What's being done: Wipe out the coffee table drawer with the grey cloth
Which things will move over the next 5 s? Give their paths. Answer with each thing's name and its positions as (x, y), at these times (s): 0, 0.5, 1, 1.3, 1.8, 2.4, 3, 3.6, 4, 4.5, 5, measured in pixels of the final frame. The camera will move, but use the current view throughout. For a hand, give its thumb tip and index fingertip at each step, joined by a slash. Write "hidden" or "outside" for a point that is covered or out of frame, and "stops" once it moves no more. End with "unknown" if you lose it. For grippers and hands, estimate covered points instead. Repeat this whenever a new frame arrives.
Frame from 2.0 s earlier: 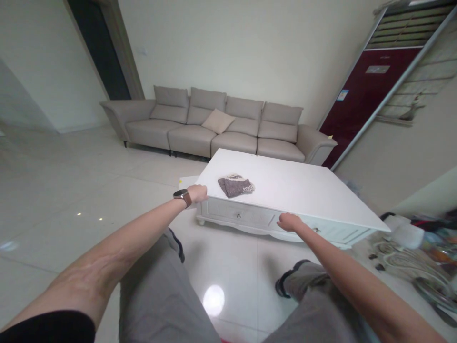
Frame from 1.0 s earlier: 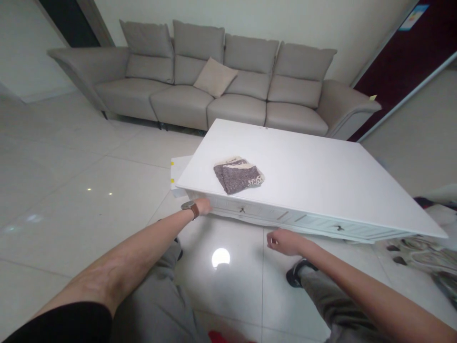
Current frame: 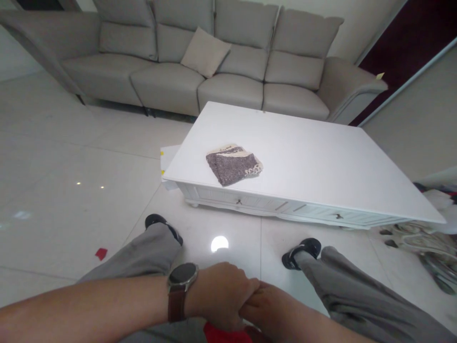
left hand: (249, 329)/(253, 297) (218, 288)/(230, 290) (216, 302)/(231, 302) (216, 300)/(228, 300) (215, 296)/(224, 292) (219, 298)/(224, 292) (218, 298)/(223, 292) (218, 298)/(222, 292) (218, 297)/(222, 291) (225, 250)/(234, 238) unknown
right hand: (244, 331)/(230, 326) (261, 304)/(250, 299) (253, 299)/(245, 289) (255, 298)/(248, 288) (258, 300)/(250, 289) (258, 302)/(251, 290) (258, 301)/(251, 289) (259, 298)/(251, 289) (259, 298)/(252, 290) (258, 300)/(253, 291) (259, 296)/(254, 288)

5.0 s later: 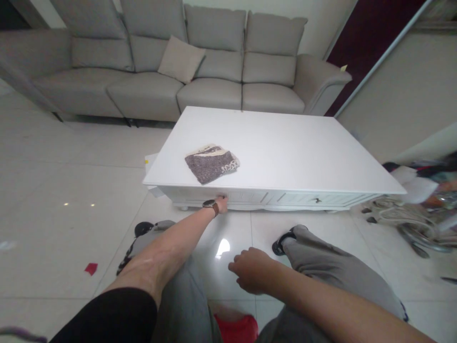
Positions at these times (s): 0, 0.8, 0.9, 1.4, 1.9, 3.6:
white-fronted wooden drawer: (220, 199) (222, 202) (221, 202) (222, 204) (221, 212) (214, 219)
right hand: (240, 279)/(236, 274) (240, 281)/(237, 276) (239, 282)/(236, 276) (242, 278)/(237, 270) (240, 274)/(234, 265) (246, 238)/(246, 234)

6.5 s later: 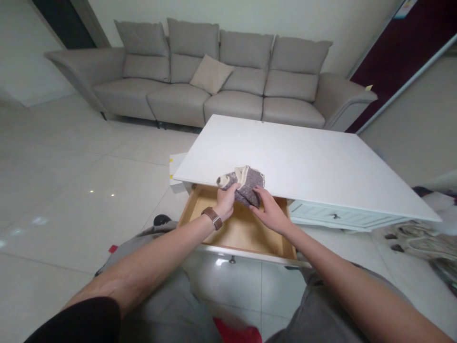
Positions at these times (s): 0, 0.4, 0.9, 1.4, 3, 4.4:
grey and cream patterned cloth: (244, 183) (252, 198) (254, 207) (248, 208) (228, 239) (246, 201)
right hand: (252, 207)/(251, 191) (260, 198)/(257, 198) (268, 199)/(264, 192) (257, 208)/(251, 194) (255, 237)/(251, 201) (265, 201)/(267, 192)

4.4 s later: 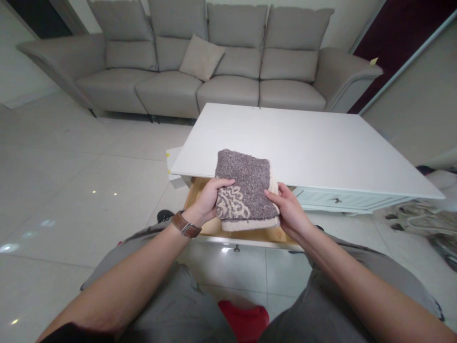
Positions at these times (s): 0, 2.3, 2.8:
grey and cream patterned cloth: (246, 191) (217, 201) (274, 206)
white-fronted wooden drawer: (238, 232) (238, 217) (232, 217)
left hand: (237, 182)/(238, 177) (237, 252)/(243, 248) (236, 253)/(241, 250)
right hand: (265, 190)/(267, 180) (222, 208)/(213, 198) (272, 203)/(275, 195)

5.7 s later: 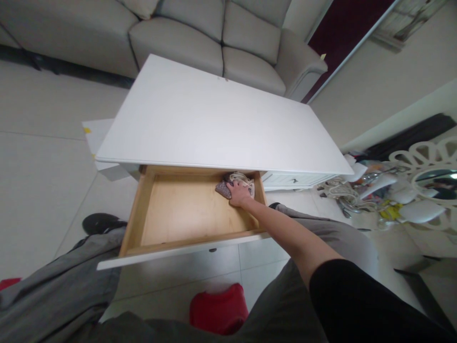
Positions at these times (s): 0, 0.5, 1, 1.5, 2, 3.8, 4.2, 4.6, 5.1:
grey and cream patterned cloth: (235, 186) (235, 186) (235, 185) (222, 185) (173, 186) (199, 181) (238, 182) (193, 181) (197, 183)
white-fronted wooden drawer: (196, 213) (196, 213) (196, 213) (207, 210) stops
right hand: (231, 200)/(227, 185) (231, 200)/(227, 185) (231, 200)/(227, 185) (216, 197)/(215, 183) (169, 201)/(158, 191) (199, 189)/(193, 188) (239, 187)/(235, 181) (186, 191)/(182, 182) (199, 191)/(188, 186)

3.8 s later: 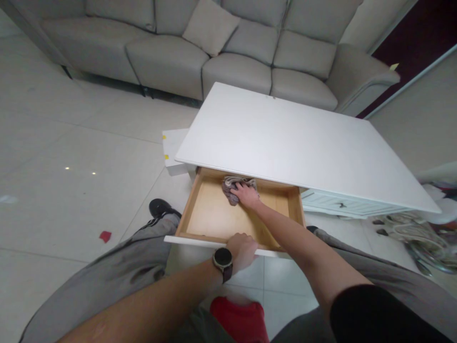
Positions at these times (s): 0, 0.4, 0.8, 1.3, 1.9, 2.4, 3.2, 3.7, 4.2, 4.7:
grey and cream patterned cloth: (238, 188) (274, 195) (233, 187) (235, 189) (283, 200) (256, 193) (260, 193) (274, 197) stops
right hand: (237, 194)/(231, 193) (275, 200)/(270, 193) (226, 195)/(223, 186) (237, 196)/(228, 190) (285, 201)/(291, 194) (255, 190)/(262, 178) (263, 194)/(257, 193) (272, 207)/(268, 194) (268, 206)/(266, 193) (267, 206)/(265, 193)

